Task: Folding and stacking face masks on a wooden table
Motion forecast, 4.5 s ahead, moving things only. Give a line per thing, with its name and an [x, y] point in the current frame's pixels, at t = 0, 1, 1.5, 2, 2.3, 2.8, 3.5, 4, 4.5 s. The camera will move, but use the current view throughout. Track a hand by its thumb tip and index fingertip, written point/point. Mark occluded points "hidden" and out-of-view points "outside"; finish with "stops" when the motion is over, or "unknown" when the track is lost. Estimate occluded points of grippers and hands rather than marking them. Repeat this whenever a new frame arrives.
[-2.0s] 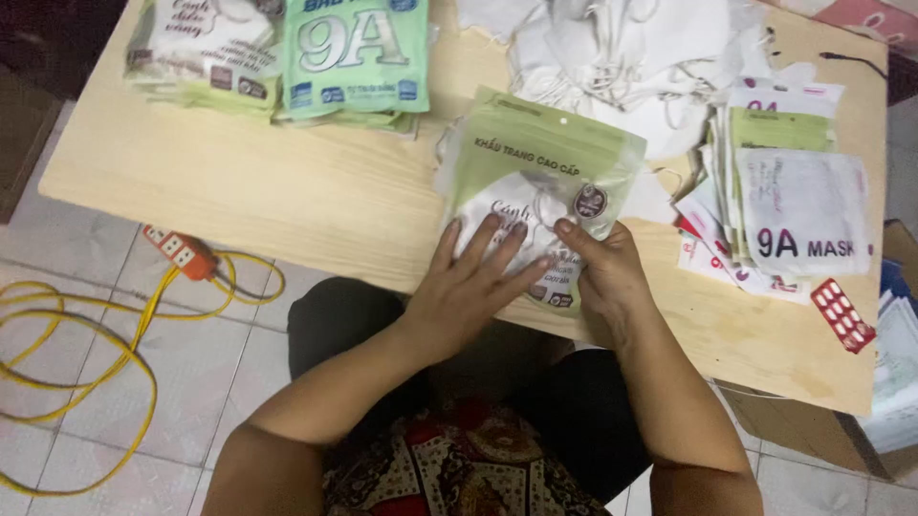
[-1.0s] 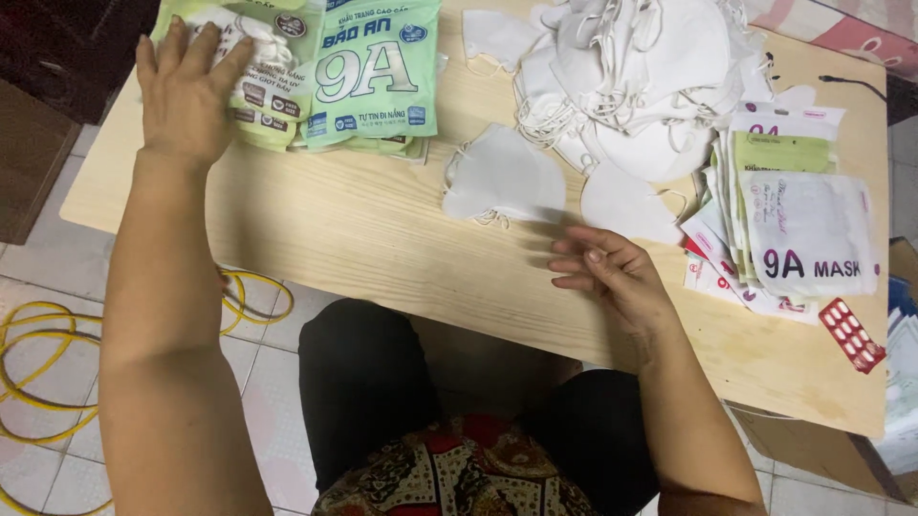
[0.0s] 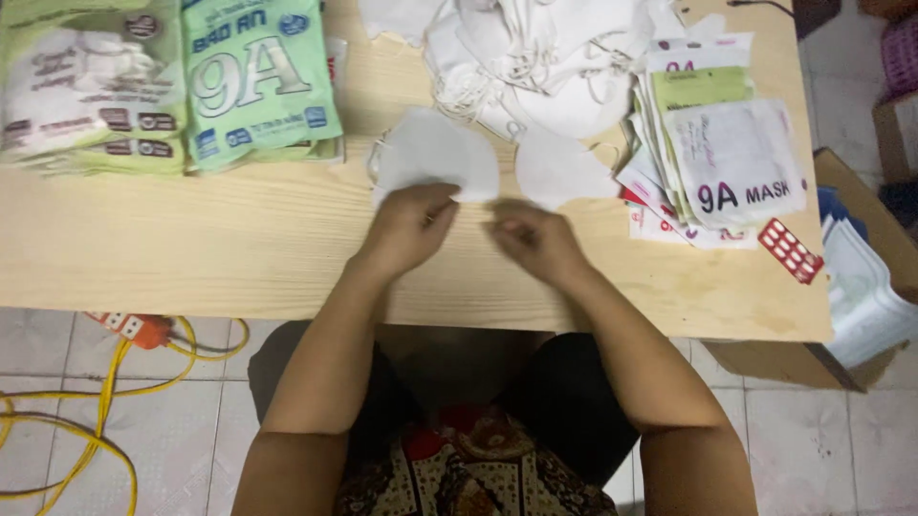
white folded face mask: [559, 168] [518, 191] [395, 130] [383, 134] [418, 142] [450, 177] [459, 193] [461, 160] [476, 198]
small stack of white masks: [435, 155] [435, 155] [456, 162] [483, 154] [580, 243] [541, 218] [569, 212] stops
white folded face mask: hidden hidden hidden hidden hidden hidden [538, 207] [518, 200] [478, 240]
left hand: [455, 206]/[462, 190] [471, 233]/[469, 186] [333, 163]/[342, 133] [324, 157]/[316, 122] [361, 164]/[363, 133] [401, 166]/[419, 151] [413, 173]/[426, 163] [417, 167]/[426, 154] [457, 200]/[477, 189]
right hand: [492, 234]/[487, 213] [523, 181]/[534, 129] [459, 166]/[506, 130] [517, 166]/[536, 123] [588, 192]/[586, 141] [519, 198]/[509, 154] [544, 177]/[538, 150] [535, 186]/[527, 165] [491, 207]/[485, 201]

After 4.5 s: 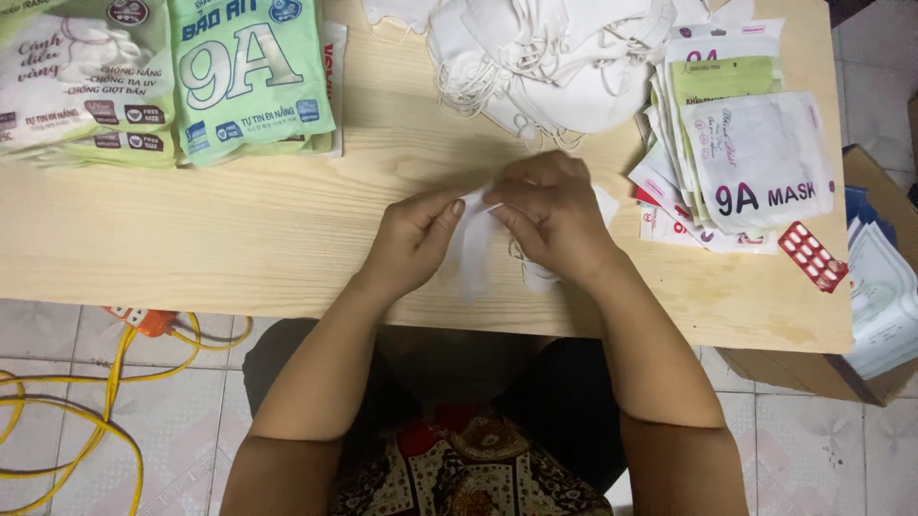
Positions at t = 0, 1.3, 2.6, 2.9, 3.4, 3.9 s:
white folded face mask: [468, 209] [469, 213] [462, 179] [438, 157] [459, 192] hidden
white folded face mask: hidden [538, 206] [466, 284] [467, 303] [461, 263] [465, 243]
left hand: [456, 201]/[478, 190] [446, 202]/[462, 191] [431, 177]/[439, 155] [406, 169]/[411, 143] [438, 187]/[449, 165] [452, 200]/[473, 186]
right hand: [492, 209]/[486, 202] [535, 162]/[530, 156] [474, 266]/[452, 246] [431, 290]/[391, 269] [468, 247]/[473, 233] [482, 207]/[490, 192]

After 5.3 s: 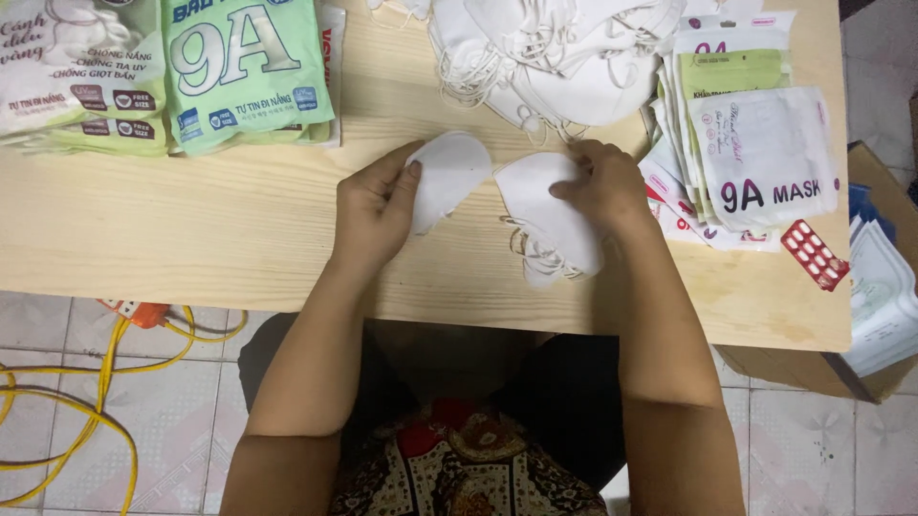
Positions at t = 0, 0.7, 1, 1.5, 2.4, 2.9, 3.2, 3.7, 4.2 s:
white folded face mask: [448, 175] [456, 167] hidden hidden [453, 178] [463, 187] [468, 179] hidden hidden
white folded face mask: [545, 204] [525, 218] [476, 215] [479, 231] hidden hidden hidden hidden hidden
white folded face mask: hidden hidden hidden hidden [546, 206] [544, 207] [531, 213] [474, 235] [476, 249]
left hand: [415, 164]/[424, 143] [428, 170]/[439, 151] [452, 194]/[470, 175] [459, 199]/[484, 193] [420, 161]/[428, 142] [435, 169]/[445, 152] [444, 176]/[453, 154] [461, 194]/[480, 181] [479, 209]/[495, 185]
right hand: [558, 190]/[572, 149] [553, 181]/[539, 147] [497, 202]/[488, 181] [491, 194]/[496, 188] [559, 190]/[567, 154] [557, 190]/[560, 171] [537, 182]/[533, 162] [491, 206]/[490, 194] [490, 202]/[494, 195]

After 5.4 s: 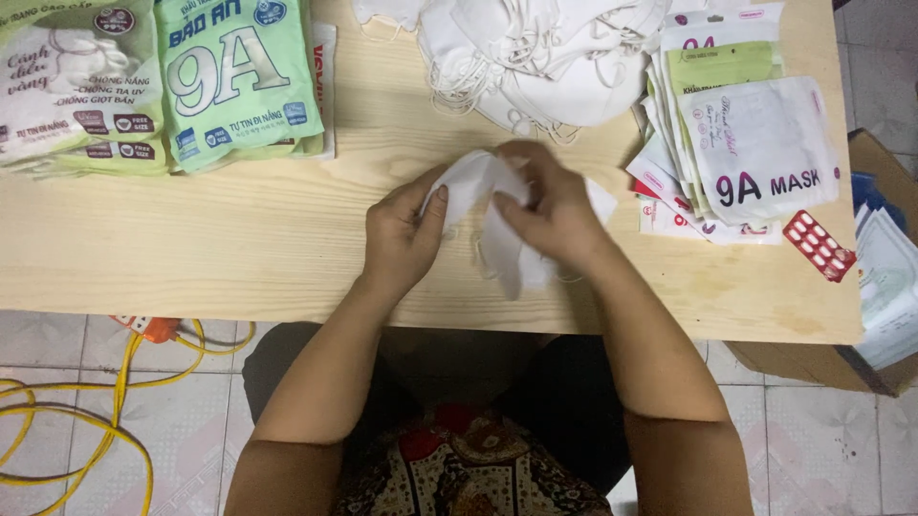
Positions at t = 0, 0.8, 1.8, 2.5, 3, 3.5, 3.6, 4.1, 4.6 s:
white folded face mask: [459, 186] hidden [449, 196] hidden hidden [444, 197] stops
white folded face mask: [505, 229] [471, 247] hidden hidden hidden hidden hidden hidden hidden
white folded face mask: hidden hidden [548, 225] [485, 247] [479, 245] hidden hidden hidden hidden
white folded face mask: hidden hidden hidden [554, 228] [554, 228] [554, 228] [554, 228] [540, 242] [467, 249]
left hand: [441, 185]/[450, 165] [455, 207]/[473, 197] [418, 178]/[424, 156] [453, 203]/[465, 188] [460, 202]/[476, 186] [415, 177]/[423, 158] [414, 176]/[424, 156] [420, 181]/[427, 164] [448, 203]/[459, 193]
right hand: [501, 200]/[503, 150] [487, 191]/[493, 190] [542, 197]/[549, 179] [485, 218]/[486, 198] [484, 215]/[492, 200] [530, 190]/[531, 158] [535, 199]/[531, 163] [528, 203]/[535, 185] [482, 221]/[483, 201]

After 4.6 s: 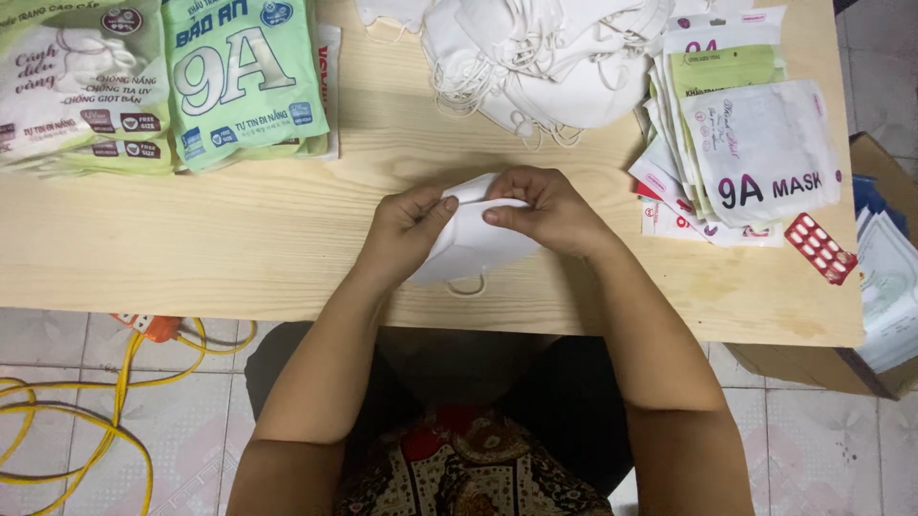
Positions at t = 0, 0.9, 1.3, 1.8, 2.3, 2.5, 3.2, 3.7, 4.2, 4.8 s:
white folded face mask: [445, 199] [435, 191] [439, 201] [444, 204] [443, 206] [445, 211] [456, 213] [416, 197] [424, 201] [440, 286]
white folded face mask: hidden hidden hidden hidden hidden hidden hidden outside outside [512, 187]
left hand: [450, 203]/[461, 193] [394, 172]/[396, 143] [402, 173]/[406, 151] [408, 177]/[413, 154] [408, 181]/[416, 156] [412, 189]/[420, 162] [425, 196]/[432, 173] [398, 194]/[412, 160] [405, 196]/[419, 172] [442, 244]/[464, 226]
right hand: [485, 221]/[486, 202] [555, 146]/[563, 132] [581, 106]/[590, 108] [593, 115]/[626, 104] [628, 78]/[621, 92] [609, 44]/[624, 33] outside outside outside [599, 141]/[587, 124]

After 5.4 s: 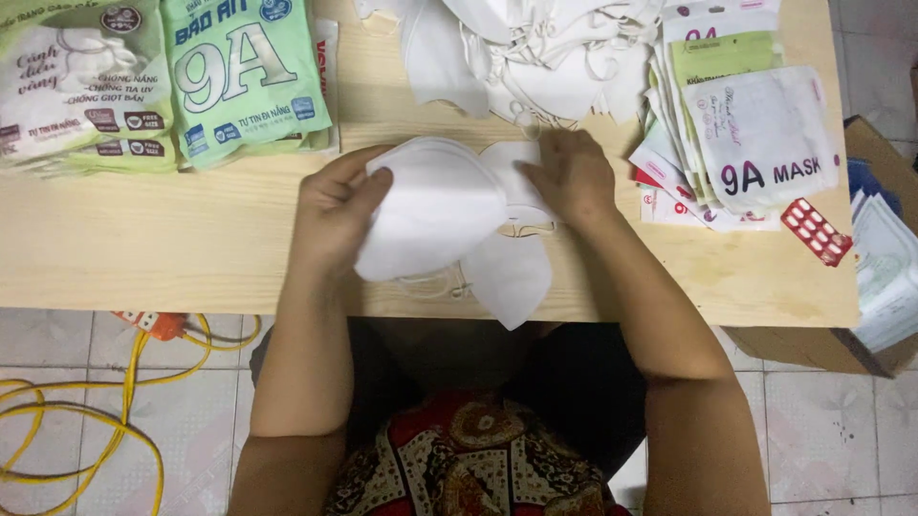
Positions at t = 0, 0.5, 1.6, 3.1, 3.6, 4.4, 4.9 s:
white folded face mask: [430, 208] [437, 175] [461, 189] [453, 192] [468, 203] [477, 239] [443, 201]
white folded face mask: [519, 183] [511, 174] [471, 239] hidden hidden hidden hidden
white folded face mask: [509, 275] [509, 275] [509, 275] [511, 271] [476, 261] hidden hidden
left hand: [390, 172]/[392, 146] [404, 177]/[392, 146] [450, 201]/[459, 177] [427, 183]/[431, 159] [461, 213]/[472, 189] [478, 233]/[479, 190] [407, 169]/[410, 159]
right hand: [522, 165]/[544, 138] [531, 154]/[536, 148] [489, 203]/[487, 198] [534, 263]/[532, 244] [483, 240]/[485, 222] [474, 229]/[485, 217] [503, 214]/[481, 176]

